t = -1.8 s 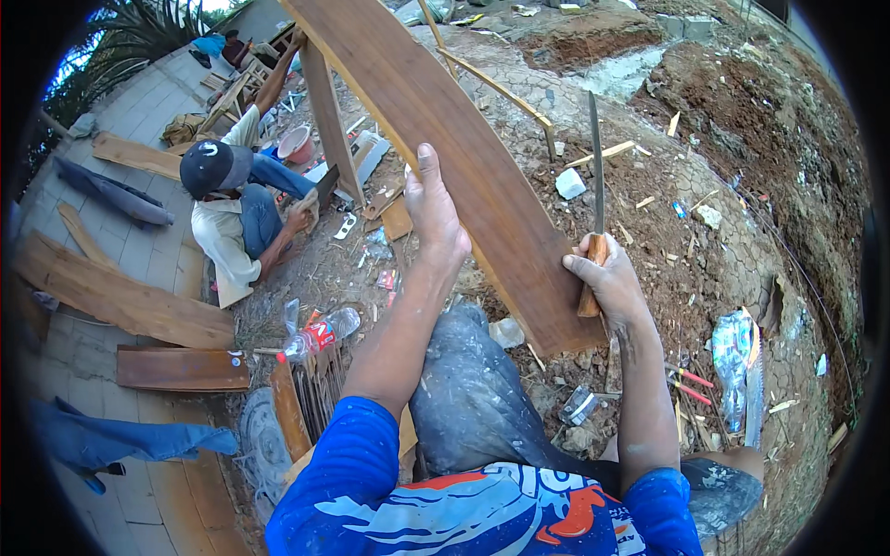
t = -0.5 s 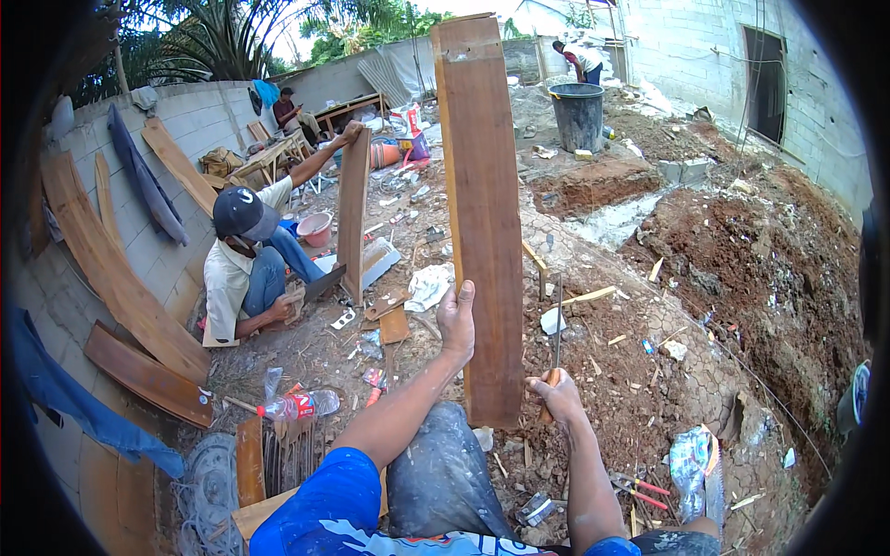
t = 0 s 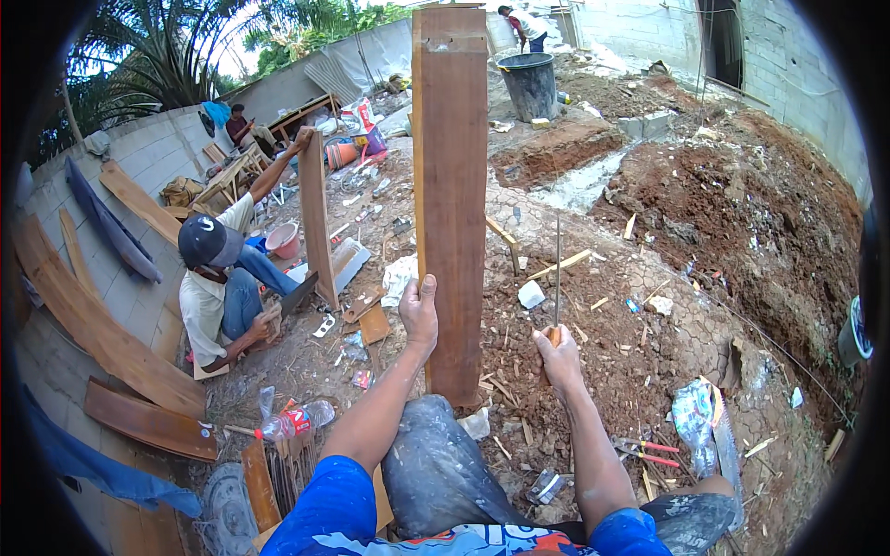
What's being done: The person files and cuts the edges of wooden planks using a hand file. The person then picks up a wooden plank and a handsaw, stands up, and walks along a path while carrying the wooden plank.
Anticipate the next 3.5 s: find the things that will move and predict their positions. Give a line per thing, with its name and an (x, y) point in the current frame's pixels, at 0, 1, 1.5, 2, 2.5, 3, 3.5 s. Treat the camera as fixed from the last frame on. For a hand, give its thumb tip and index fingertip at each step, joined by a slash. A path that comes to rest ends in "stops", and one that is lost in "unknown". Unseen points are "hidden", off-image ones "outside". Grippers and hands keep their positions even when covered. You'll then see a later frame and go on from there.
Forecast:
long brown varnished wooden plank: (452, 222) (435, 420) (423, 419) (425, 426) stops
long metal file with orange wooden handle: (558, 295) (537, 403) (547, 404) (520, 421) (525, 427) (522, 421) (548, 399)
left hand: (428, 276)/(424, 298) (387, 429)/(376, 437) (395, 420)/(380, 431) (396, 421)/(386, 433) stops
right hand: (535, 335)/(543, 339) (543, 426)/(555, 427) (553, 428)/(566, 430) (551, 429)/(564, 433) (548, 438)/(563, 439) (548, 435)/(561, 435) (557, 428)/(570, 428)

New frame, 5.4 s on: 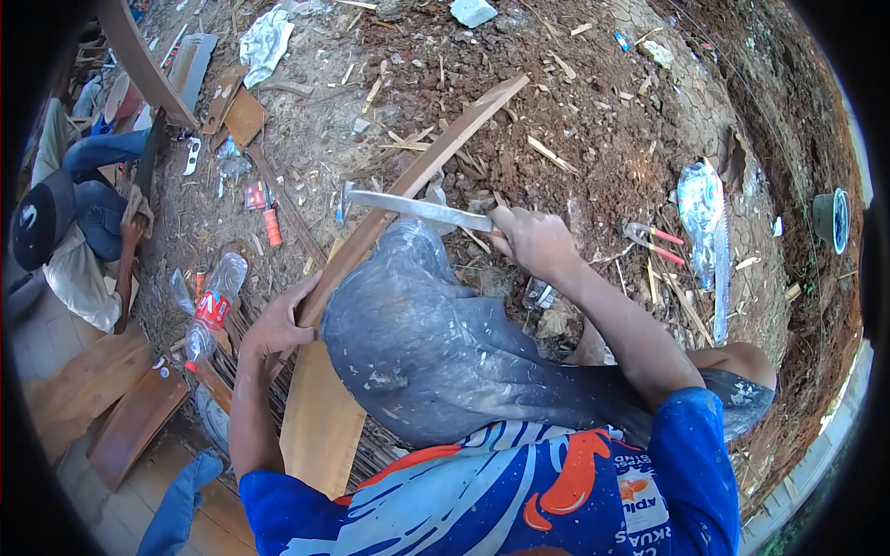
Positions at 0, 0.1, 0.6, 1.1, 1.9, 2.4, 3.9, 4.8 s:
long brown varnished wooden plank: (364, 236) (363, 238) (366, 231) (369, 226) (461, 22) outside hidden (323, 94)
long metal file with orange wooden handle: (438, 214) (491, 144) (548, 121) (550, 116) (579, 58) outside hidden (420, 95)
left hand: (316, 335)/(319, 275) (315, 334)/(319, 273) (314, 331)/(320, 270) (321, 329)/(325, 270) (396, 202)/(343, 151) unknown
right hand: (506, 213)/(523, 210) (515, 202)/(532, 199) (547, 171)/(561, 176) (566, 167)/(579, 171) (548, 59)/(524, 68) outside (489, 180)/(455, 18) (435, 262)/(456, 195)

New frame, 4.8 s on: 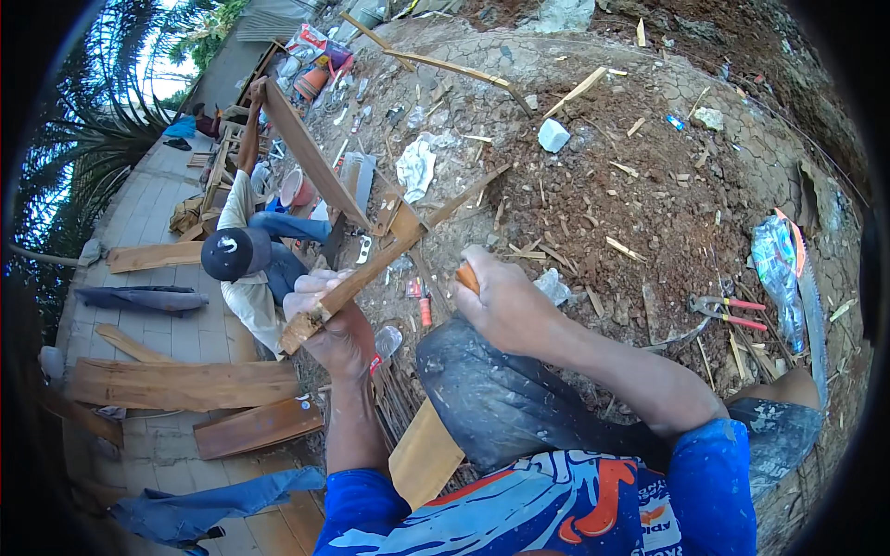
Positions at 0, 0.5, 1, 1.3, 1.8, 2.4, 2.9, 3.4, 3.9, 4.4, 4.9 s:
long brown varnished wooden plank: (394, 247) (393, 251) (374, 258) (373, 256) (369, 268) (366, 275) (374, 285) (373, 293) (380, 286) stops
long metal file with orange wooden handle: (438, 239) (449, 236) (340, 261) (341, 265) (334, 298) (383, 259) (339, 299) (324, 328) (346, 301) (376, 271) (374, 273)
left hand: (335, 331)/(319, 299) (335, 330)/(321, 301) (279, 344)/(251, 281) (271, 345)/(243, 287) (283, 351)/(282, 312) (291, 350)/(286, 315) (301, 356)/(294, 334) (305, 369)/(299, 342) (310, 369)/(303, 345) (296, 364)/(295, 337) (304, 374)/(299, 344)
right hand: (445, 301)/(461, 277) (457, 292)/(467, 269) (434, 312)/(450, 291) (447, 295)/(461, 283) (427, 336)/(437, 311) (448, 307)/(460, 289) (447, 321)/(458, 305) (437, 342)/(446, 321) (452, 317)/(466, 304) (457, 301)/(464, 282) (460, 295)/(470, 280)

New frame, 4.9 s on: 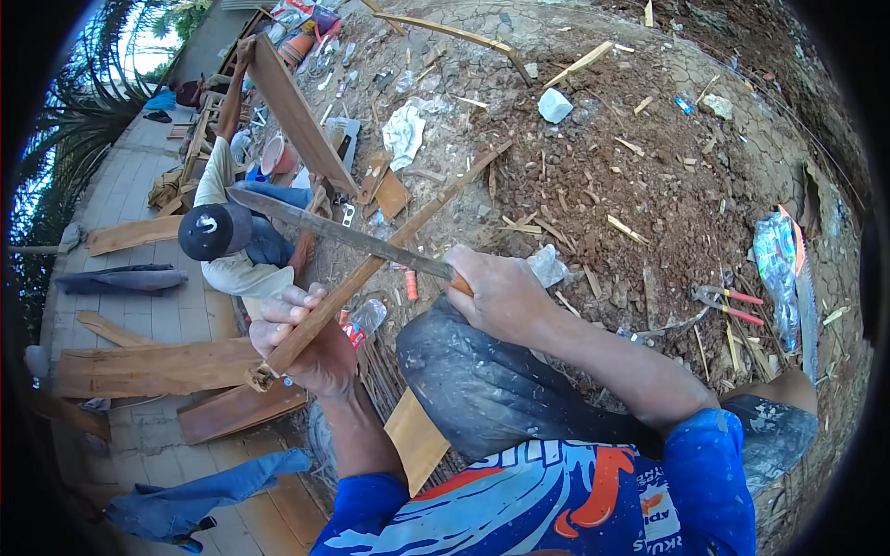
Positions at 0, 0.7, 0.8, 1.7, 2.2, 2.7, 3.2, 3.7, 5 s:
long brown varnished wooden plank: (375, 259) (379, 257) (375, 256) (294, 123) (317, 118) (317, 132) (308, 135) (296, 143) (299, 124)
long metal file with orange wooden handle: (369, 245) (467, 184) (402, 220) (565, 175) (593, 192) (598, 200) stops
left hand: (293, 365)/(287, 329) (299, 375)/(290, 332) (297, 367)/(284, 326) (123, 84)/(133, 75) (155, 73)/(159, 65) (145, 110)/(161, 88) (149, 110)/(169, 87) (101, 136)/(151, 61) (50, 178)/(100, 74)
right hand: (463, 271)/(474, 255) (496, 246)/(505, 234) (477, 260)/(483, 242) (571, 215)/(584, 214) (598, 235)/(613, 231) (608, 238)/(618, 234) (611, 242)/(622, 238) (614, 242)/(625, 238) (608, 242)/(617, 237)

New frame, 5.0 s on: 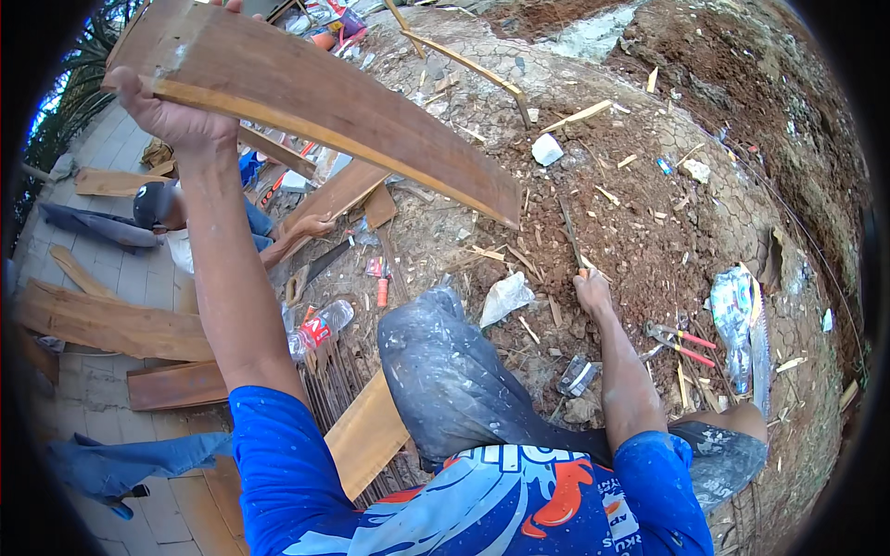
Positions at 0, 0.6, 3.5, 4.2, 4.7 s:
long brown varnished wooden plank: (348, 111) (400, 179) (357, 203) (449, 135) (523, 133)
long metal file with orange wooden handle: (574, 243) (574, 244) (588, 281) stops
left hand: (128, 72)/(190, 6) (172, 175)/(205, 117) (256, 211)/(272, 190) (371, 86)/(414, 68) (475, 142)/(500, 143)
right hand: (580, 275)/(589, 273) (564, 264)/(571, 262) (696, 288)/(794, 68) (511, 212)/(523, 194) (555, 166)/(559, 169)

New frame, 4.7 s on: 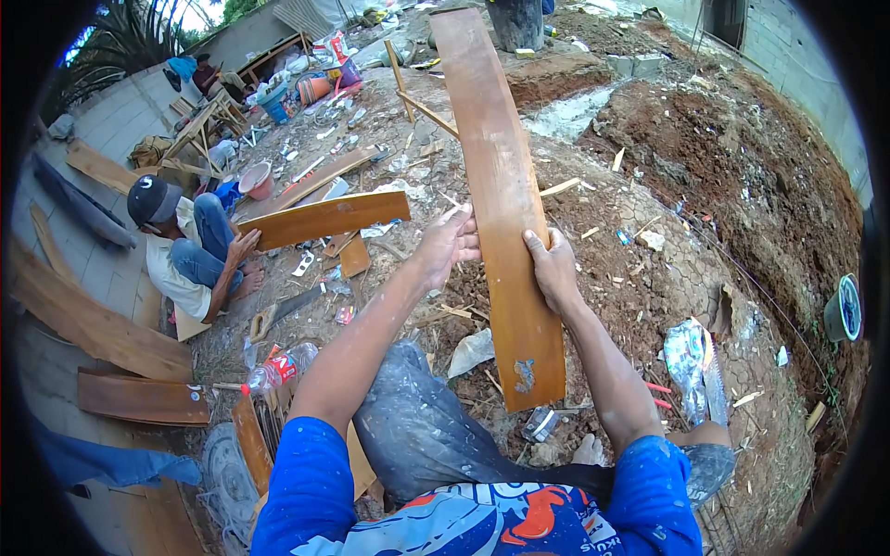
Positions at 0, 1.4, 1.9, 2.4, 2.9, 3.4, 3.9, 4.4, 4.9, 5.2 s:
long brown varnished wooden plank: (505, 202) (516, 283) (515, 279) (422, 187) (218, 260) (198, 381) (232, 415) (246, 401) (207, 340) (241, 270)
long metal file with orange wooden handle: (549, 336) (549, 336) (549, 336) (549, 336) (529, 304) (368, 309) (317, 317) (332, 309) stops
left hand: (466, 204)/(484, 208) (474, 211)/(480, 220) (473, 209)/(480, 211) (453, 216)/(451, 200) (180, 256)/(177, 236) (177, 400)/(177, 378) (189, 431)/(188, 403) (175, 387)/(188, 379) (236, 353)/(237, 360) (279, 319)/(273, 322)
right hand: (530, 232)/(531, 236) (534, 244)/(525, 254) (538, 237)/(518, 244) (427, 247)/(413, 249) (538, 349)/(550, 329) (407, 332)/(405, 315) (362, 342)/(355, 328) (504, 414)/(491, 396) (511, 405)/(500, 385) (487, 378)/(491, 357)

